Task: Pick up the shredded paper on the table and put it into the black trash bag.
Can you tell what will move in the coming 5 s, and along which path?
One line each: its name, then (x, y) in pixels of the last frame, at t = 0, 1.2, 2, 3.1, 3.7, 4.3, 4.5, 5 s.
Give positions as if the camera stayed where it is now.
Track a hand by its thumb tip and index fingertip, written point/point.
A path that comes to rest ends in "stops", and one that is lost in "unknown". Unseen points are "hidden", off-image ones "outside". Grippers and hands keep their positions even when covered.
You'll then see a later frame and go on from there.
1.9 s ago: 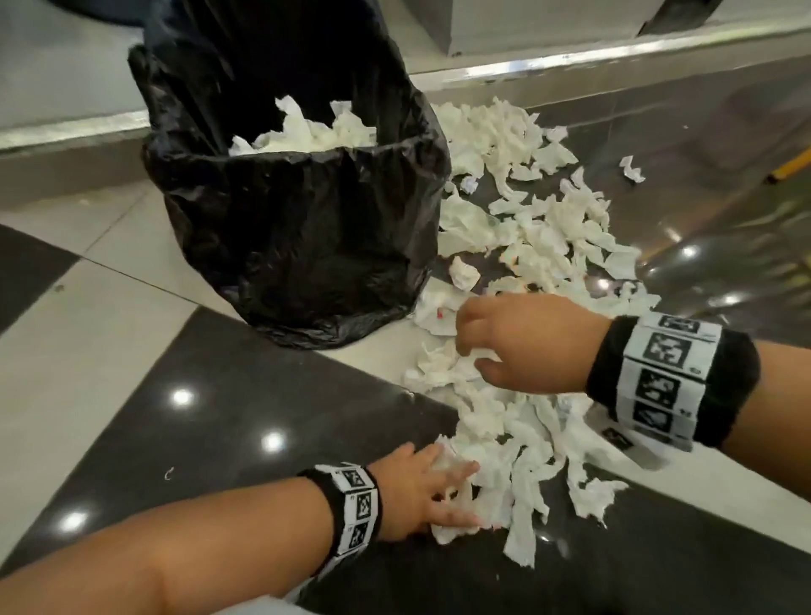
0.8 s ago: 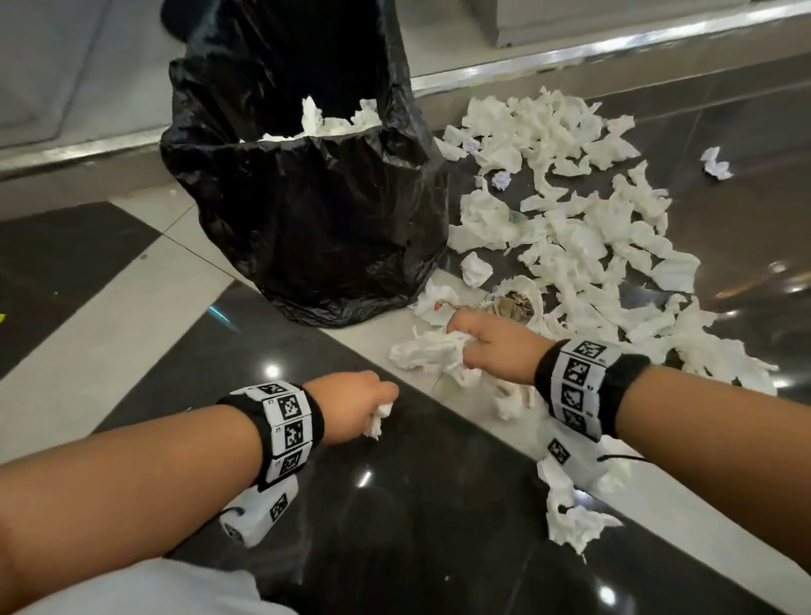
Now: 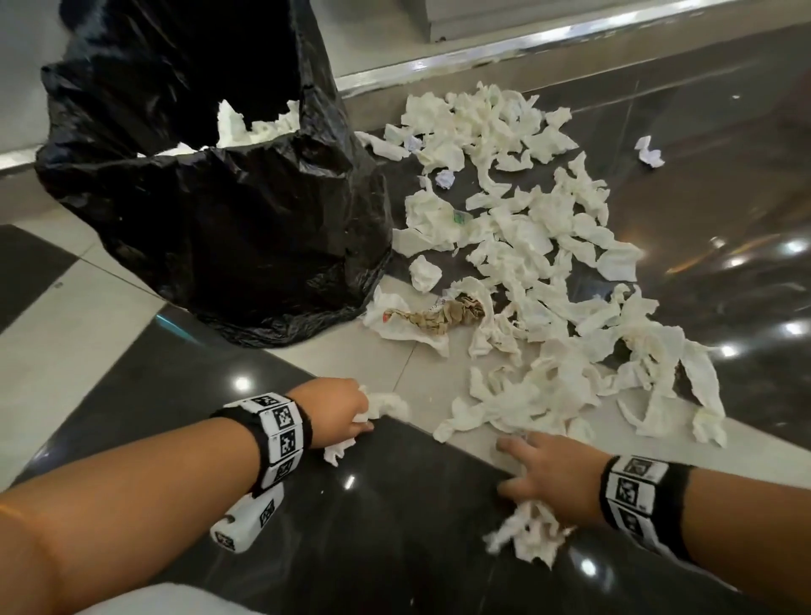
small wad of shredded white paper: (367, 412) (189, 477) (131, 373) (254, 106) hidden hidden hidden hidden
white paper bunch with brown scrap: (530, 520) (400, 335) outside hidden hidden hidden hidden hidden
handful of shredded white paper: hidden hidden (501, 377) (501, 377) (501, 377) (470, 360) (442, 367) (402, 364)
bunch of white paper strips: hidden hidden hidden (535, 293) (535, 293) (544, 306) (522, 306) (503, 304)
left hand: (371, 422)/(349, 417) (217, 456)/(200, 460) (148, 356)/(118, 369) (237, 68)/(201, 32) (482, 299)/(494, 270) (459, 354)/(459, 355) (451, 343)/(432, 345) (407, 340)/(409, 328)
right hand: (540, 514)/(499, 486) (416, 335)/(400, 326) outside (521, 231)/(513, 229) (537, 261)/(524, 260) (569, 312)/(544, 296) (548, 354)/(504, 307) (523, 315)/(521, 316)

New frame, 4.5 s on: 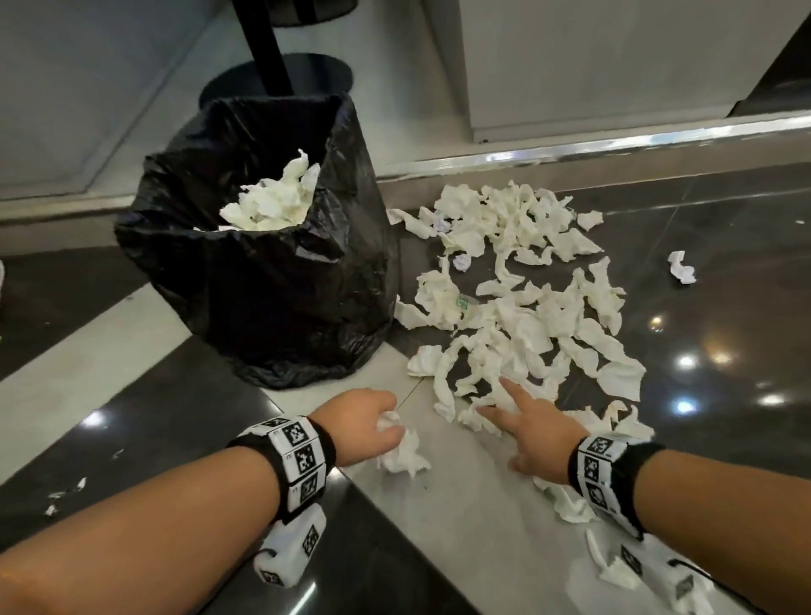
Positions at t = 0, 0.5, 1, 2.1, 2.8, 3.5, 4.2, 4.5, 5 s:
handful of shredded white paper: (398, 446) (366, 433) (360, 424) (429, 372) (405, 426) (390, 431) (353, 440) (350, 441) (365, 442)
bunch of white paper strips: (494, 403) (478, 397) (479, 376) (572, 425) (541, 437) (581, 375) (536, 439) (538, 406) (622, 392)
left hand: (402, 426)/(384, 424) (366, 413)/(374, 401) (356, 421)/(365, 412) (426, 403)/(419, 404) (413, 429)/(402, 422) (394, 431)/(406, 421) (359, 443)/(364, 438) (353, 444)/(356, 442) (367, 442)/(369, 443)
right hand: (511, 460)/(477, 400) (498, 413)/(499, 412) (498, 383)/(485, 349) (574, 409)/(584, 410) (541, 464)/(523, 417) (574, 364)/(572, 356) (561, 479)/(542, 451) (564, 421)/(554, 409) (626, 414)/(631, 392)

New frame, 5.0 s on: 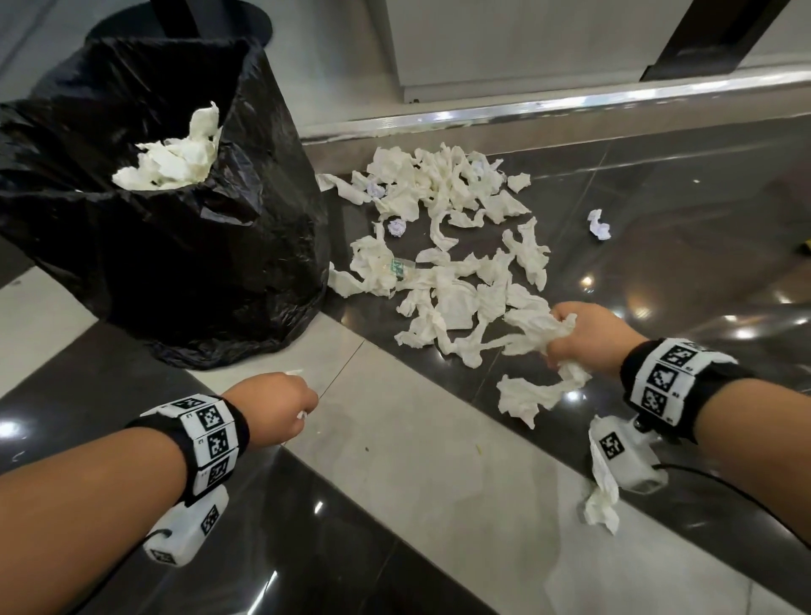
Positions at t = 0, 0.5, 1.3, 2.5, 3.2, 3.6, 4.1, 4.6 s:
handful of shredded white paper: (302, 412) (288, 412) (260, 367) hidden hidden hidden hidden hidden
bunch of white paper strips: (542, 340) (542, 439) (486, 396) (162, 157) stops
white paper clump with green mark: (373, 264) (373, 264) (373, 264) (373, 264) (373, 264) (369, 271) (412, 297) (293, 343)
large wad of shredded white paper: (444, 311) (444, 311) (444, 311) (444, 311) (444, 311) (444, 311) (444, 311) (443, 340)
left hand: (300, 411)/(304, 412) (290, 412)/(293, 412) (279, 374)/(270, 373) (184, 369)/(187, 369) (363, 251)/(360, 255) (410, 297)/(405, 281) (409, 276)/(404, 282) (301, 273)/(330, 277)
right hand: (543, 358)/(547, 337) (586, 503)/(551, 452) (497, 404)/(485, 403) (88, 63)/(113, 17) (507, 260)/(508, 261) (559, 283)/(559, 282) (489, 299)/(469, 278) (470, 348)/(448, 351)

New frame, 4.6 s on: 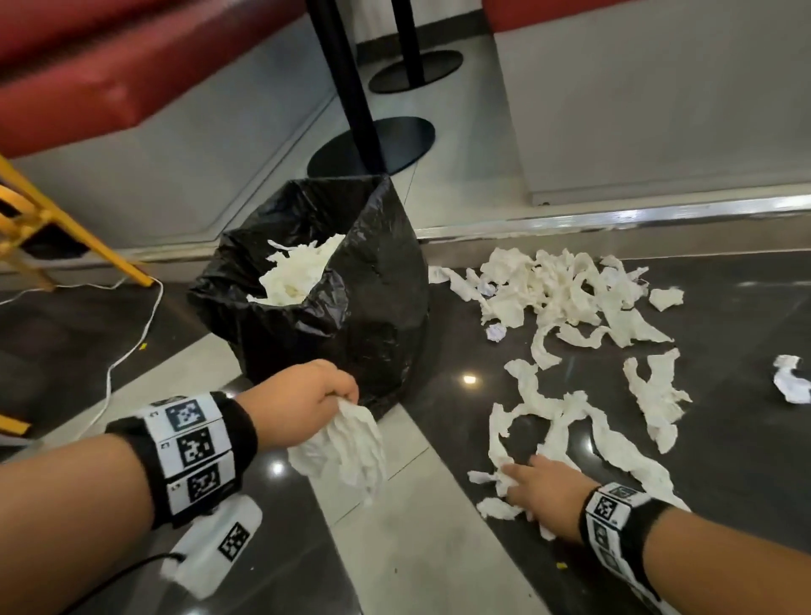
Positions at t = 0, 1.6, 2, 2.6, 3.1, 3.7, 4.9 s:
white paper clump with green mark: (345, 444) (327, 270) hidden hidden hidden hidden hidden
large wad of shredded white paper: (513, 476) hidden (302, 268) stops

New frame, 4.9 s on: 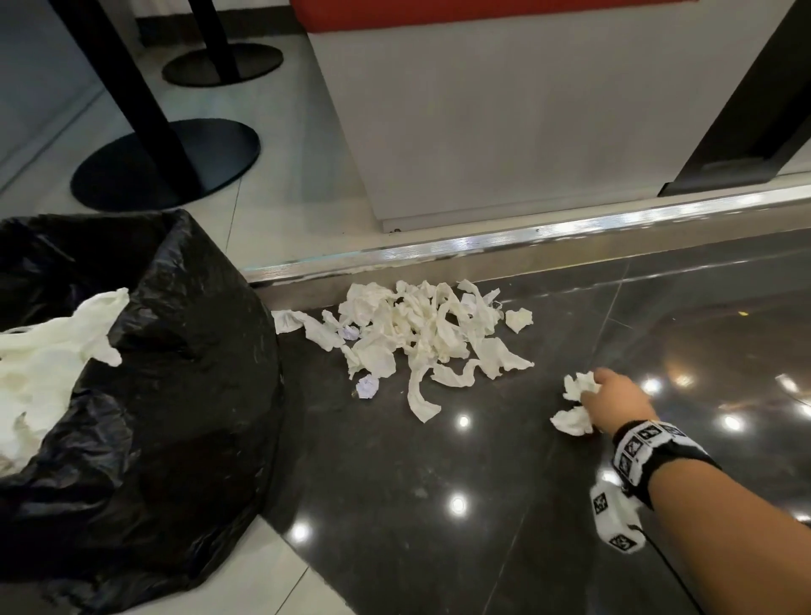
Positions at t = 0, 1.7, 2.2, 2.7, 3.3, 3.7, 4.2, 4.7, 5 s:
crumpled white paper shreds: hidden (339, 412) (339, 412) (339, 412) (357, 408) (349, 420) (313, 396) (78, 325) (36, 330)
small white paper scraps: hidden (433, 458) (433, 458) (433, 458) (433, 458) (433, 458) (433, 458) (385, 444) (373, 493)

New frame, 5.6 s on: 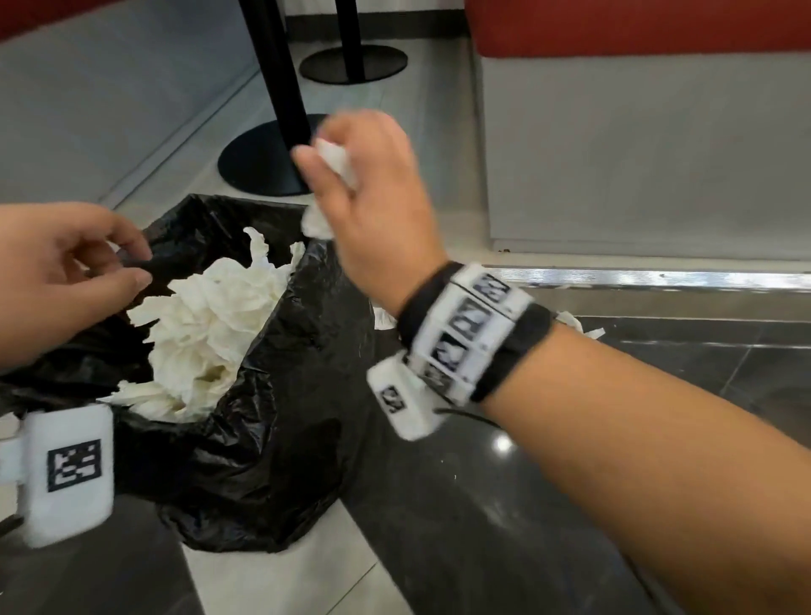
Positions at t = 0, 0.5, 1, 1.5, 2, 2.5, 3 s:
bunch of torn white paper strips: (506, 355) (506, 355) (506, 355) (506, 355) (499, 363) (491, 414) (296, 111)
bunch of wide white paper shreds: (583, 376) (583, 376) (583, 376) (579, 370) (551, 389) (565, 346) (527, 257)
right hand: (319, 161)/(331, 166) (418, 323)/(414, 312) (628, 390)/(636, 389) (561, 387)/(567, 329) (567, 376)/(551, 369) (581, 328)/(586, 335) (540, 251)/(536, 266)

